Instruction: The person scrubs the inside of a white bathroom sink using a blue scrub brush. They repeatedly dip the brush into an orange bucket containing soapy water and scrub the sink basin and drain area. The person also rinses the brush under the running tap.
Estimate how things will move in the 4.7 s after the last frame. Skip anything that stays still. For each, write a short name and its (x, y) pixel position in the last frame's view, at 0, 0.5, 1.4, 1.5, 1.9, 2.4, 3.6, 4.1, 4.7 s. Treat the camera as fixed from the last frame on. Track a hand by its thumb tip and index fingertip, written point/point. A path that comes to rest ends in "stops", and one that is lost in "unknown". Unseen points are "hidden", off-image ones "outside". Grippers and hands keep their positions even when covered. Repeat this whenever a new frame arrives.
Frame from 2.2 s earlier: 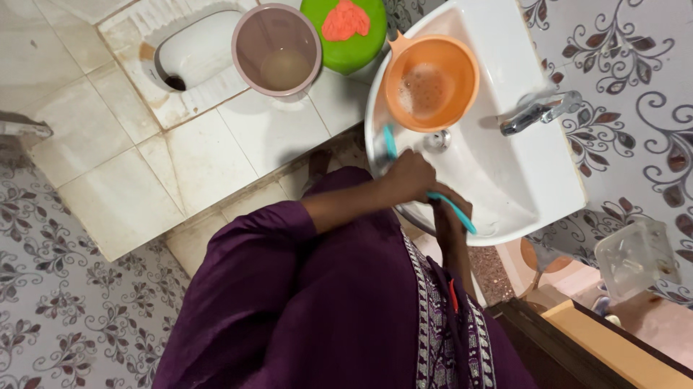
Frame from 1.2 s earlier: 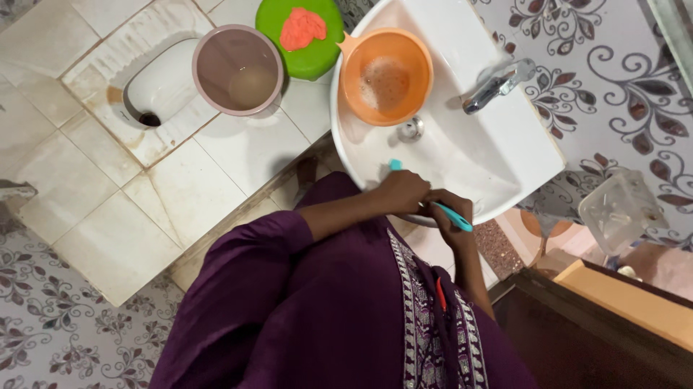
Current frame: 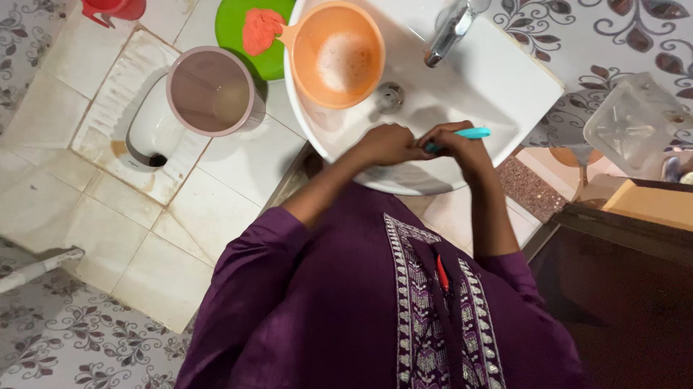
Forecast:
turquoise scrub brush: (431, 146) (439, 154) (444, 172) (473, 167) (486, 176) (508, 180) (416, 147) (415, 117) (399, 112)
left hand: (428, 161)/(399, 158) (434, 169)/(405, 166) (441, 184)/(434, 178) (466, 180)/(451, 175) (418, 116)/(412, 108) (439, 136)/(428, 124) (426, 160)/(416, 148) (410, 132)/(421, 116) (396, 115)/(399, 108)
right hand: (436, 137)/(423, 142) (447, 144)/(433, 152) (455, 169)/(451, 168) (479, 163)/(469, 164) (484, 201)/(488, 184) (504, 208)/(508, 197) (431, 150)/(420, 145) (406, 129)/(416, 117) (395, 118)/(397, 104)

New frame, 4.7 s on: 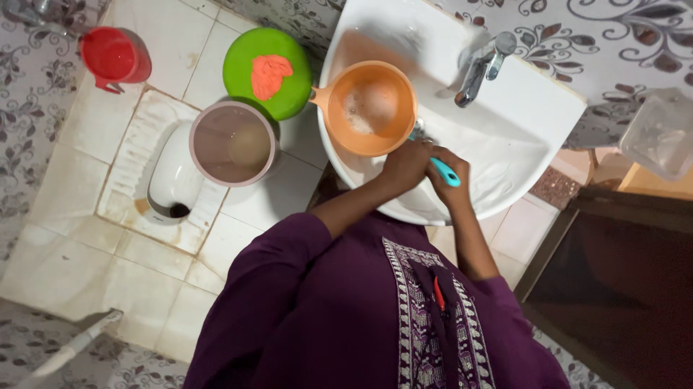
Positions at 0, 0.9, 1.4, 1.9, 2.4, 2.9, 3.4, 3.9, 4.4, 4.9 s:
turquoise scrub brush: (430, 158) (421, 181) (417, 185) (415, 201) (434, 205) (448, 197) (455, 182) (447, 166) (445, 166) (431, 170)
left hand: (427, 159)/(429, 152) (420, 191)/(417, 182) (414, 196)/(412, 189) (412, 213)/(433, 176) (436, 224)/(433, 197) (451, 220)/(444, 191) (462, 201)/(458, 177) (459, 189)/(454, 154) (453, 182)/(442, 166) (439, 176)/(421, 169)
right hand: (427, 165)/(428, 152) (426, 190)/(424, 183) (422, 195)/(418, 188) (426, 209)/(419, 198) (445, 210)/(437, 199) (451, 203)/(446, 191) (459, 191)/(456, 181) (454, 174)/(449, 165) (458, 165)/(447, 162) (456, 165)/(440, 164)

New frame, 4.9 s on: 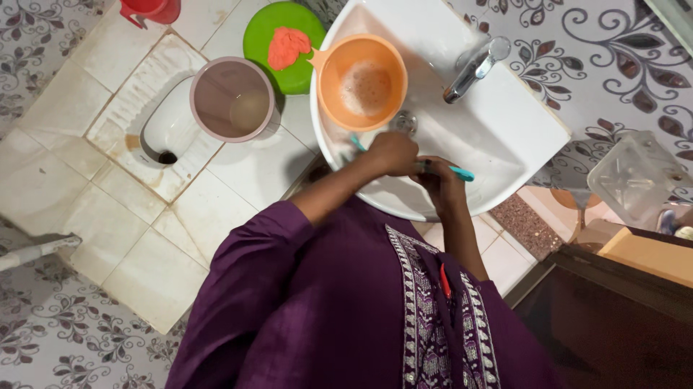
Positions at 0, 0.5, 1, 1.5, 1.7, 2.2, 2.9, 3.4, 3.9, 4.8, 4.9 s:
turquoise scrub brush: (412, 163) (403, 165) (405, 156) (408, 165) (401, 152) (402, 161) (401, 165) (406, 159) (406, 183) (404, 185) (412, 187)
left hand: (418, 171)/(403, 162) (406, 177)/(397, 163) (412, 175)/(396, 159) (407, 176)/(400, 167) (397, 163)/(393, 156) (403, 176)/(393, 161) (402, 172)/(398, 161) (399, 161)/(403, 150) (410, 190)/(408, 177) (408, 190)/(415, 159) (397, 153)/(393, 113)
right hand: (436, 162)/(422, 159) (419, 170)/(412, 166) (419, 159)/(411, 160) (414, 170)/(411, 165) (406, 157)/(400, 153) (408, 166)/(403, 162) (403, 174)/(402, 161) (406, 165)/(404, 153) (421, 192)/(414, 182) (413, 198)/(412, 184) (402, 199)/(406, 185)

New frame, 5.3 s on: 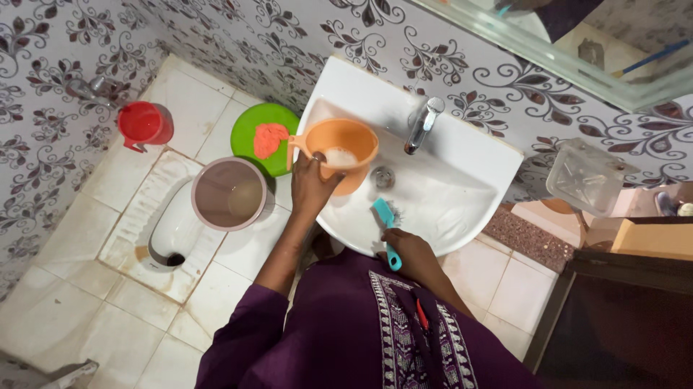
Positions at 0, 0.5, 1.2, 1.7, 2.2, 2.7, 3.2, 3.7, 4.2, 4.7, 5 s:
turquoise scrub brush: (389, 231) (431, 219) (418, 200) (409, 202) (411, 190) (410, 194) (418, 185) (416, 190) (503, 180) (480, 174) (463, 176)
orange plastic mug: (339, 152) (377, 176) (389, 182) (385, 179) (382, 172) (383, 170) (385, 169) (372, 160) (342, 149) (323, 137) (321, 147)
left hand: (342, 175)/(324, 161) (361, 214)/(357, 200) (360, 210)/(361, 206) (362, 207)/(362, 202) (360, 202)/(358, 200) (360, 200)/(360, 196) (360, 201)/(361, 197) (354, 199)/(347, 187) (339, 186)/(325, 176) (330, 174)/(308, 151) (374, 203)/(368, 176)
right hand: (381, 256)/(383, 239) (434, 236)/(434, 225) (413, 209)/(420, 199) (407, 212)/(412, 200) (411, 197)/(414, 184) (412, 201)/(413, 189) (421, 193)/(422, 180) (451, 189)/(443, 187) (515, 192)/(520, 189) (473, 188)/(482, 180) (456, 190)/(465, 182)

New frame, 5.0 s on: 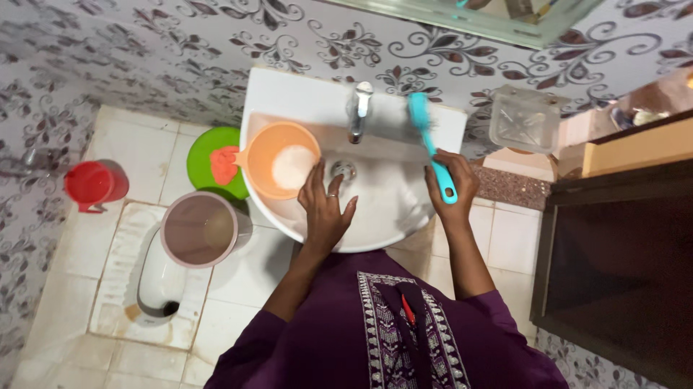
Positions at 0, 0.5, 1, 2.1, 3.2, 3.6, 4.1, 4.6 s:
turquoise scrub brush: (432, 150) (405, 207) (407, 205) (384, 209) (372, 215) (370, 194) (374, 193) (379, 202)
left hand: (355, 199)/(340, 176) (406, 236)/(409, 198) (414, 221)/(416, 197) (384, 218)/(385, 206) (368, 221)/(371, 215) (372, 201)/(372, 193) (376, 195)/(379, 189) (384, 216)/(381, 205)
right hand: (429, 166)/(436, 156) (404, 224)/(404, 208) (410, 212)/(410, 204) (380, 213)/(387, 210) (368, 224)/(373, 218) (370, 205)/(373, 198) (374, 204)/(378, 199) (378, 214)/(381, 204)

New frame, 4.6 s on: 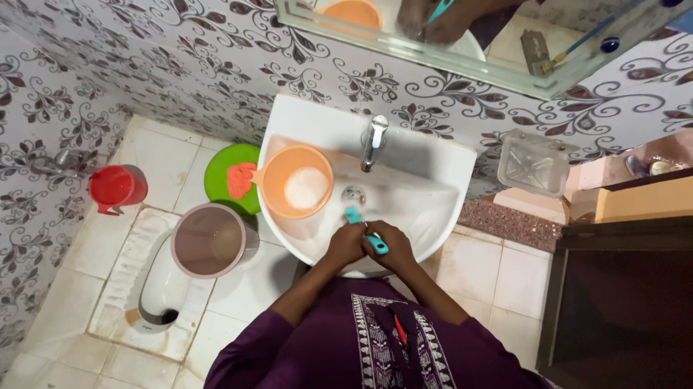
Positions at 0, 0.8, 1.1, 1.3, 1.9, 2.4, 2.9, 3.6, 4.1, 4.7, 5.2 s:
turquoise scrub brush: (366, 231) (372, 237) (375, 227) (374, 218) (386, 196) (382, 241) (389, 237) (380, 232) stops
left hand: (370, 245)/(368, 234) (379, 244)/(378, 237) (384, 233)/(387, 225) (382, 223)/(381, 217) (367, 225)/(358, 202) (390, 261)/(383, 221) (410, 250)/(408, 240) (399, 243)/(395, 241) (401, 243)/(398, 240) (402, 248)/(396, 244) (398, 242)/(394, 236)
right hand: (363, 243)/(367, 233) (371, 246)/(374, 237) (377, 237)/(381, 228) (376, 228)/(379, 222) (383, 211)/(388, 197) (384, 249)/(385, 235) (376, 238)/(372, 230) (369, 235)/(360, 229) (374, 232)/(364, 227) stops

